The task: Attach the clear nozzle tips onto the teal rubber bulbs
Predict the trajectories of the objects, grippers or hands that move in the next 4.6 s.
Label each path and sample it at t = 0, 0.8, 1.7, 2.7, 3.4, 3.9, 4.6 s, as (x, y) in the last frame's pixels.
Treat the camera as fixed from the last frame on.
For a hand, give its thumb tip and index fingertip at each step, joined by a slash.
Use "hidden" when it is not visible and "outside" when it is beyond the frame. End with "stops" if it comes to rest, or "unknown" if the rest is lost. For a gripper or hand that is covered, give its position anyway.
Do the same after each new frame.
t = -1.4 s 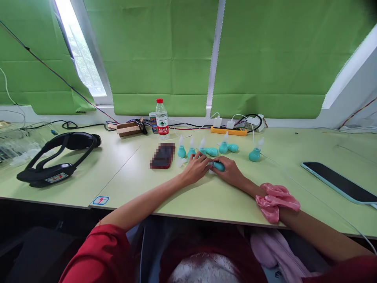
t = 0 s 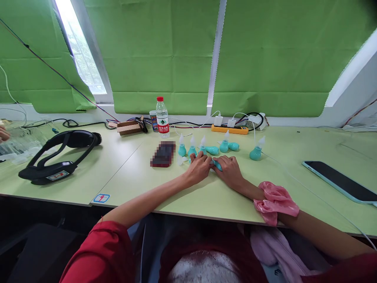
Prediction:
teal rubber bulb: (218, 165) (222, 175) (215, 172) (217, 172) (215, 169) stops
left hand: (212, 164)/(210, 165) (219, 172)/(211, 171) (214, 171)/(208, 172) (215, 167)/(208, 171) (211, 161)/(206, 171) stops
right hand: (213, 164)/(213, 160) (217, 172)/(218, 174) (214, 164)/(211, 168) (212, 169)/(214, 172) (208, 169)/(211, 170) stops

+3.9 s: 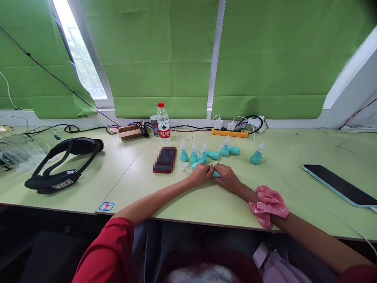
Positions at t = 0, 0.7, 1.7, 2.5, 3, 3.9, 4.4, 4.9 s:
teal rubber bulb: (216, 174) (217, 174) (216, 173) (224, 158) (223, 162) hidden hidden hidden
clear nozzle tip: hidden hidden hidden (206, 161) (210, 163) (216, 165) stops
left hand: (213, 167)/(207, 177) (213, 167)/(206, 177) (214, 167)/(208, 176) (212, 159)/(209, 165) (212, 167)/(213, 160) (215, 165)/(217, 160) (212, 163)/(215, 161) (211, 163)/(213, 164)
right hand: (210, 175)/(212, 175) (210, 176)/(212, 175) (210, 173)/(213, 174) (219, 160)/(219, 157) (220, 162)/(220, 155) (215, 169)/(214, 166) (214, 167)/(212, 161) (216, 169)/(213, 163)

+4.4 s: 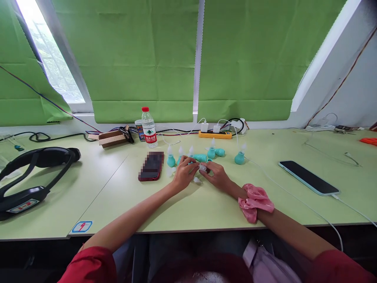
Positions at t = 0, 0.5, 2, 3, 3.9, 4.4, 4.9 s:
clear nozzle tip: (203, 167) (203, 169) (203, 168) (203, 173) (201, 174) (203, 176) (203, 173)
left hand: (199, 167)/(201, 165) (198, 167)/(200, 168) (198, 170)/(199, 170) (192, 168)/(192, 167) (189, 170)/(189, 167) (191, 171)/(193, 164) (193, 171)/(192, 168)
right hand: (201, 171)/(199, 165) (203, 173)/(199, 167) (201, 172)/(200, 169) (201, 174)/(204, 175) (198, 179)/(197, 173) (199, 178)/(199, 176) (199, 176)/(199, 171)

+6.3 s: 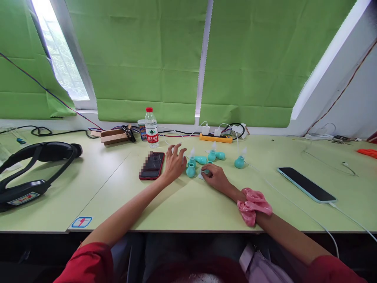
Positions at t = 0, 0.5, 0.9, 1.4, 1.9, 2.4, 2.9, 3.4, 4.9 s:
teal rubber bulb: hidden hidden hidden (183, 164) (195, 171) (209, 168) (211, 172) (211, 170) (206, 174)
clear nozzle tip: (173, 153) (176, 155) (177, 156) (187, 161) (200, 168) (210, 173) (202, 168) (205, 163) hidden
left hand: (184, 157)/(187, 150) (182, 153)/(184, 146) (182, 152)/(185, 148) (190, 158)/(195, 151) (202, 183)/(210, 180) (205, 184)/(214, 180) (202, 170)/(203, 167) (197, 169)/(200, 165) (196, 169)/(197, 170)
right hand: (204, 173)/(202, 172) (202, 175)/(200, 172) (202, 175)/(201, 171) (200, 177)/(201, 164) (199, 179)/(198, 163) (206, 174)/(204, 161) (203, 174)/(202, 165) (205, 168)/(207, 164) (202, 174)/(202, 170)

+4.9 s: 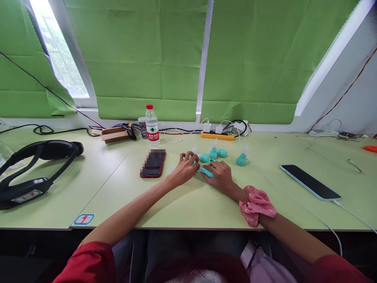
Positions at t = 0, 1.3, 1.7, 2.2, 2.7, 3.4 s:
teal rubber bulb: (207, 171) (210, 170) (214, 167) (215, 167) (216, 168) (214, 174)
left hand: (197, 167)/(198, 168) (200, 167)/(203, 164) (199, 169)/(202, 166) (203, 179)/(205, 177) (210, 190)/(214, 186) (205, 172)/(198, 173)
right hand: (204, 172)/(203, 167) (204, 170)/(205, 166) (206, 167)/(208, 162) (207, 168)/(208, 163) (208, 167)/(209, 163) (205, 175)/(207, 169)

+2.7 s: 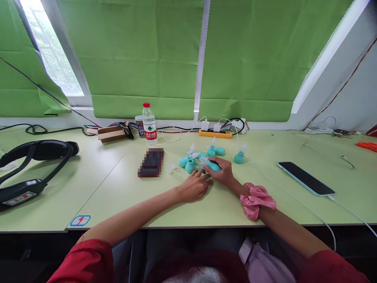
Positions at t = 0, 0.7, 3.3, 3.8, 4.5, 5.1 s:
teal rubber bulb: (214, 166) (212, 173) (218, 156) (218, 156) (218, 157) hidden
left hand: (208, 189)/(212, 185) (204, 171)/(196, 172) unknown
right hand: (206, 166)/(207, 161) (203, 174)/(205, 167) (215, 156)/(218, 152) (217, 156)/(219, 152) (215, 157)/(217, 152) (207, 168)/(212, 152)

